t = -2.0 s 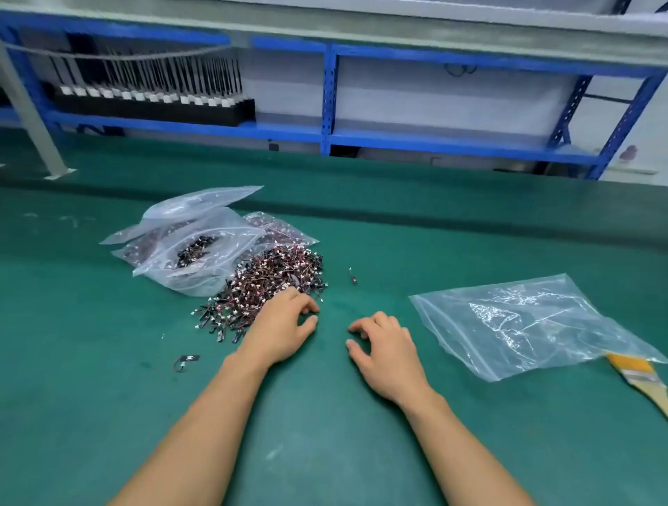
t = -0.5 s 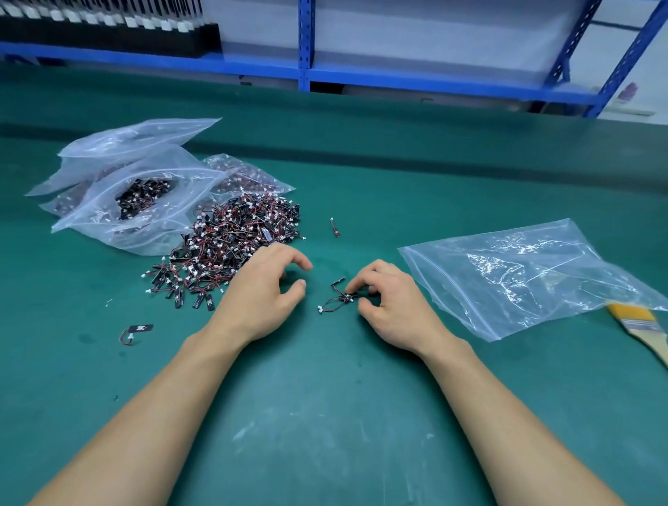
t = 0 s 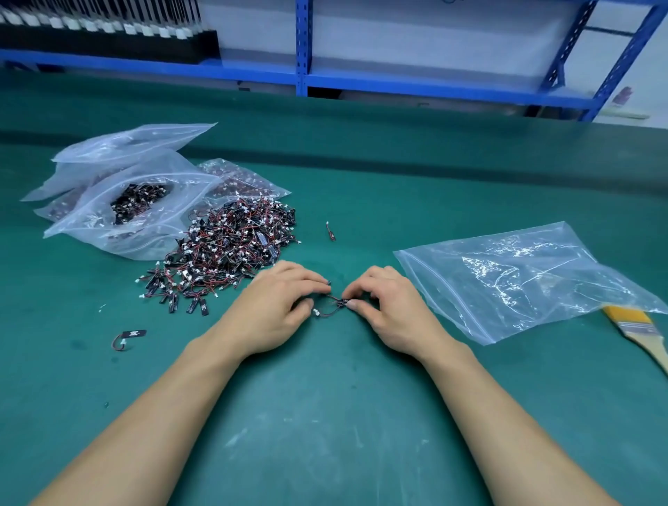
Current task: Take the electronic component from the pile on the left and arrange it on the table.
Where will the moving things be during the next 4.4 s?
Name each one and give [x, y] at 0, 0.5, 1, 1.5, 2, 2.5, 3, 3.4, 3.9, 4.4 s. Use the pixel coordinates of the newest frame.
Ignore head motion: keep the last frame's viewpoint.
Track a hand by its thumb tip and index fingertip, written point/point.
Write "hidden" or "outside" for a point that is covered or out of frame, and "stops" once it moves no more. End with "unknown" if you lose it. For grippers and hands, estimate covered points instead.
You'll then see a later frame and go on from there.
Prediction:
small black wired component: hidden [339, 284] [338, 294] [332, 296] stops
left hand: [309, 299]/[331, 288] [311, 305]/[321, 295] [327, 310]/[327, 298] [337, 313]/[343, 293] [327, 309]/[336, 284] [293, 297]/[314, 291] [316, 304]/[322, 298] [275, 282]/[285, 268] [273, 281]/[279, 266] [289, 289]/[303, 265]
right hand: [346, 300]/[340, 300] [370, 294]/[361, 287] [375, 296]/[361, 295] [373, 299]/[361, 297] [385, 296]/[378, 303] [375, 297]/[370, 301] [380, 296]/[371, 301] stops

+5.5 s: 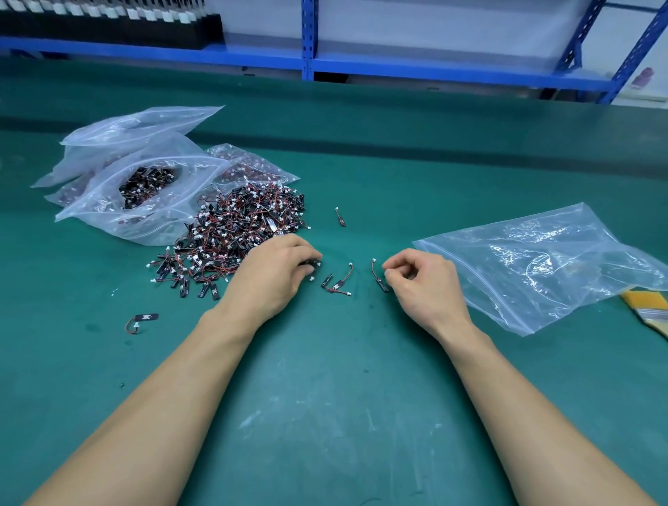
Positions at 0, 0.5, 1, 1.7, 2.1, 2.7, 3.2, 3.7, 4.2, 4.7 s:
transparent zip bag: [539, 266] [560, 262] [570, 260] stops
small black wired component: hidden hidden hidden hidden [336, 248] [331, 247] [323, 257] [354, 282] [413, 285] hidden
small black wired component: hidden hidden hidden hidden [374, 260] [414, 269] hidden hidden hidden hidden
small black wired component: hidden hidden hidden hidden [357, 264] [347, 313] [347, 313] [347, 313] [350, 314] [333, 325]
left hand: [308, 264]/[317, 254] [293, 241]/[297, 233] [345, 260]/[351, 250] [346, 263]/[344, 251] [334, 250]/[329, 249] [322, 250]/[320, 252] [312, 245]/[315, 253] [350, 277]/[352, 284] [353, 307]/[352, 306] [335, 330]/[334, 327]
right hand: [395, 276]/[384, 275] [426, 262]/[418, 264] [356, 274]/[356, 246] [369, 265]/[364, 250] [383, 259]/[379, 255] [425, 266]/[421, 265] [410, 269]/[409, 278] [354, 286]/[356, 291] [434, 279]/[439, 293] [394, 273]/[409, 295]

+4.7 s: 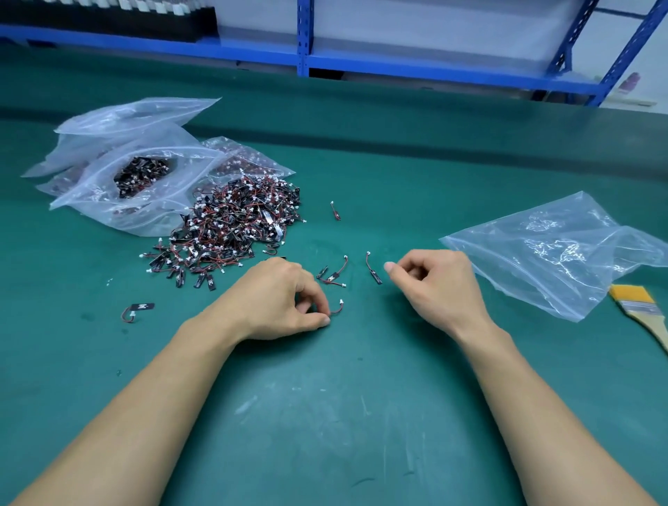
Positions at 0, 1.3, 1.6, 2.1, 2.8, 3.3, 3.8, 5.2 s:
small black wired component: [329, 315] [305, 327] stops
small black wired component: hidden hidden hidden [351, 303] [340, 336] stops
small black wired component: hidden hidden hidden [378, 303] [372, 339] stops
left hand: [330, 319]/[329, 317] [325, 284]/[332, 278] [348, 299]/[345, 288] [344, 304]/[348, 293] [279, 251]/[290, 231] [277, 233]/[281, 229] [298, 255]/[310, 245] [289, 260]/[294, 258]
right hand: [388, 265]/[403, 286] [346, 285]/[351, 272] [353, 286]/[357, 293] [376, 291]/[387, 305] [369, 277]/[390, 310] [370, 268]/[381, 303] [371, 265]/[382, 300] [390, 308]/[414, 326]

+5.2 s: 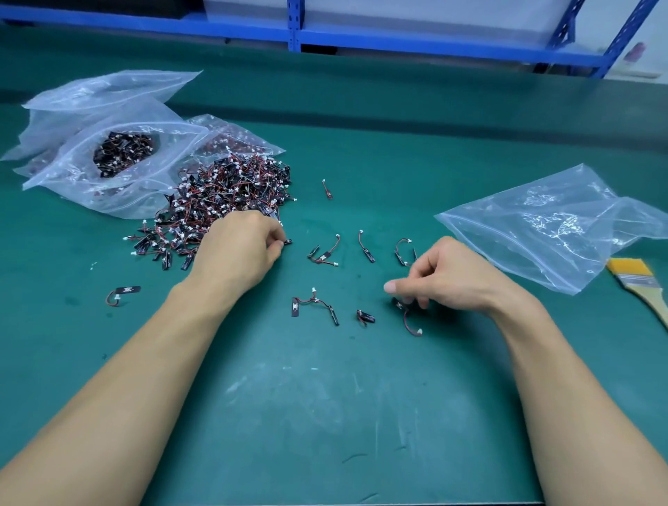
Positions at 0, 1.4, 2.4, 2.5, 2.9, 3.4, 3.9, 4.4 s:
small black wired component: [287, 242] [436, 290] [420, 309] [421, 310] [422, 311] [421, 311] [426, 303] [426, 303]
left hand: [279, 239]/[284, 238] [293, 228]/[306, 221] [288, 233]/[305, 221] [288, 232]/[306, 222] [288, 233]/[307, 225] stops
right hand: [383, 285]/[407, 303] [433, 281]/[440, 295] [428, 288]/[445, 296] [430, 282]/[443, 290] [432, 290]/[435, 291] [436, 297]/[433, 297] [451, 279]/[439, 285] [444, 274]/[429, 279]

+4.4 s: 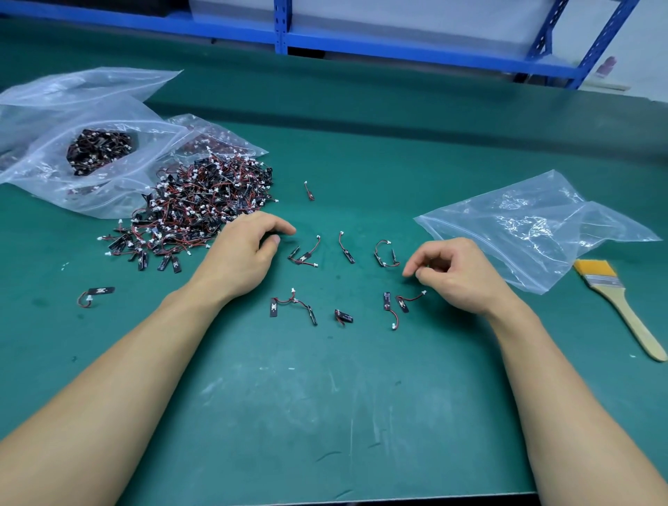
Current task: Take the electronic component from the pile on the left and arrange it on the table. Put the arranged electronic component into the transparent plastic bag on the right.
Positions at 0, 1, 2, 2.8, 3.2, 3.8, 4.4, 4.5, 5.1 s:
left hand: [271, 237]/[290, 231] [286, 245]/[297, 241] [273, 237]/[293, 237] [274, 238]/[294, 238] [274, 237]/[293, 239] [289, 242]/[298, 237] [425, 325]/[417, 250] [417, 300]/[409, 262] [414, 295]/[392, 251]
right hand: [421, 275]/[407, 279] [417, 269]/[407, 275] [416, 271]/[406, 277] [416, 272]/[406, 278] [415, 271]/[406, 278] [415, 272]/[405, 279] [418, 242]/[412, 270] [418, 240]/[417, 270] [448, 253]/[468, 221]

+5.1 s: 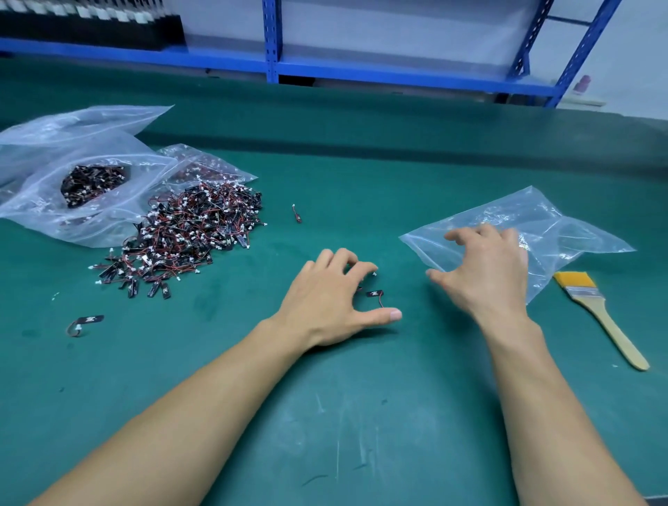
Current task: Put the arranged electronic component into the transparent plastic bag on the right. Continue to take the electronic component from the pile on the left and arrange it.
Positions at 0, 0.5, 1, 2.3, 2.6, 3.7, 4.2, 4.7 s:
transparent zip bag: [511, 235] [463, 222] [408, 219] [443, 237] [447, 238] [437, 231] [452, 233] [475, 237]
small black wired component: [296, 215] [296, 215] [296, 215] [296, 215] [296, 215] [296, 215] [296, 215] [303, 242]
left hand: [397, 313]/[377, 269] [364, 274]/[360, 267] [384, 260]/[378, 274] [300, 331]/[308, 284] [300, 309]/[297, 302] [374, 294]/[386, 284] [299, 250]/[303, 222] [321, 277]/[319, 250]
right hand: [431, 270]/[448, 238] [422, 255]/[411, 243] [398, 245]/[396, 238] [404, 236]/[402, 235] [407, 235]/[406, 235] [400, 256]/[389, 238] [378, 255]/[381, 244] [372, 260]/[381, 258]

